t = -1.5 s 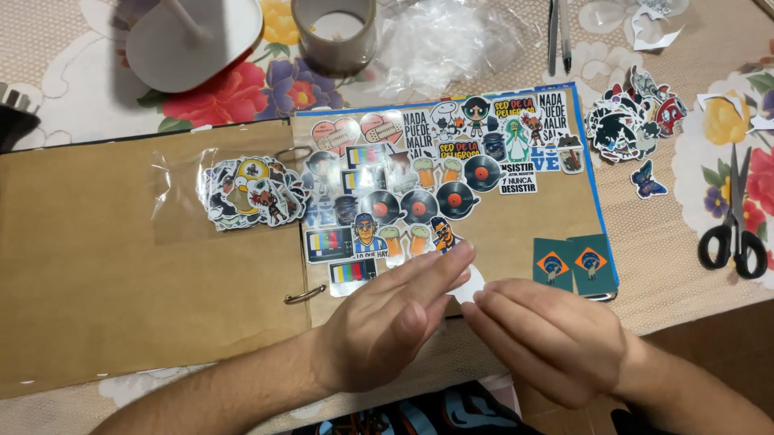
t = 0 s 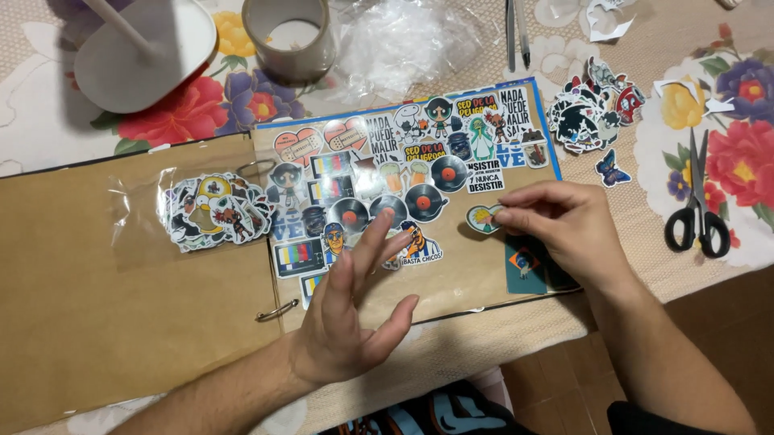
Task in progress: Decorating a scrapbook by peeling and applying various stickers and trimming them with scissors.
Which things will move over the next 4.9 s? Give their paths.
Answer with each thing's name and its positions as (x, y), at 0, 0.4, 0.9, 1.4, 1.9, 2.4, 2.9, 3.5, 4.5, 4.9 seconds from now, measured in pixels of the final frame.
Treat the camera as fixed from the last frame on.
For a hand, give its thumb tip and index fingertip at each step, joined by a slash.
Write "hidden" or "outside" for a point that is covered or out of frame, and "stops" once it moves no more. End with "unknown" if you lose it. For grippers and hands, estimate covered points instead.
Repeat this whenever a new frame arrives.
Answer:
heart-shaped yellow and teal sticker: (484, 219) (470, 202) (461, 203) stops
red Spider-Man sticker: (628, 103) (628, 103) (628, 103) (628, 103) (628, 103) (628, 103) (628, 103) (628, 103) (627, 103) (571, 86)
left hand: (419, 294)/(348, 261) (416, 290)/(366, 244) (415, 291)/(371, 239) (413, 301)/(390, 237) (412, 298)/(385, 241) (395, 301)/(419, 230) (405, 318)/(420, 235) (417, 319)/(405, 225) (403, 298)/(392, 220) (364, 254)/(326, 180)
right hand: (498, 220)/(501, 203) (479, 199)/(486, 190) (467, 199)/(474, 192) (460, 202)/(468, 189) (471, 198)/(491, 174) (469, 273)/(471, 258) (476, 291)/(451, 274) (512, 290)/(501, 273) (649, 98)/(674, 65) (578, 88)/(626, 46)

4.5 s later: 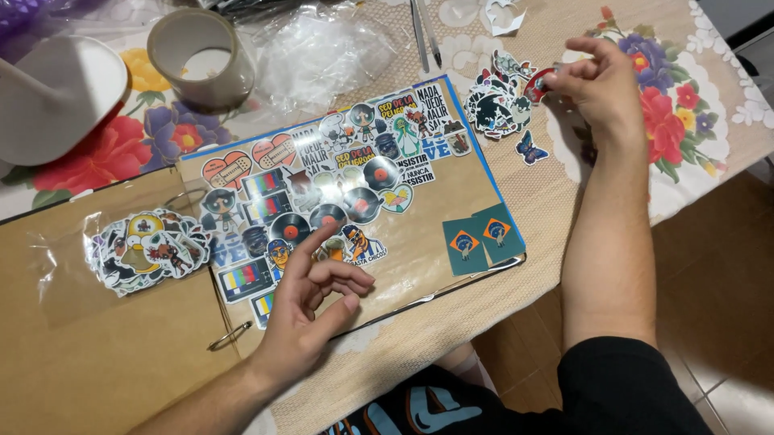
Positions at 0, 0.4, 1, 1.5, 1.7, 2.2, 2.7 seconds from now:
red Spider-Man sticker: (539, 85) (476, 76) (280, 273) (312, 292) (355, 300) (486, 149) (446, 178)
left hand: (354, 298)/(333, 226) (308, 263)/(257, 197) (244, 272)/(200, 218) (294, 296)/(195, 169) (337, 308)/(278, 195) (265, 222)/(203, 158) (268, 225)/(208, 168)
right hand: (555, 78)/(571, 45) (481, 78)/(510, 35) (299, 270)/(303, 253) (368, 317)/(390, 237) (359, 310)/(375, 268) (489, 156)/(516, 111) (442, 180)/(455, 121)

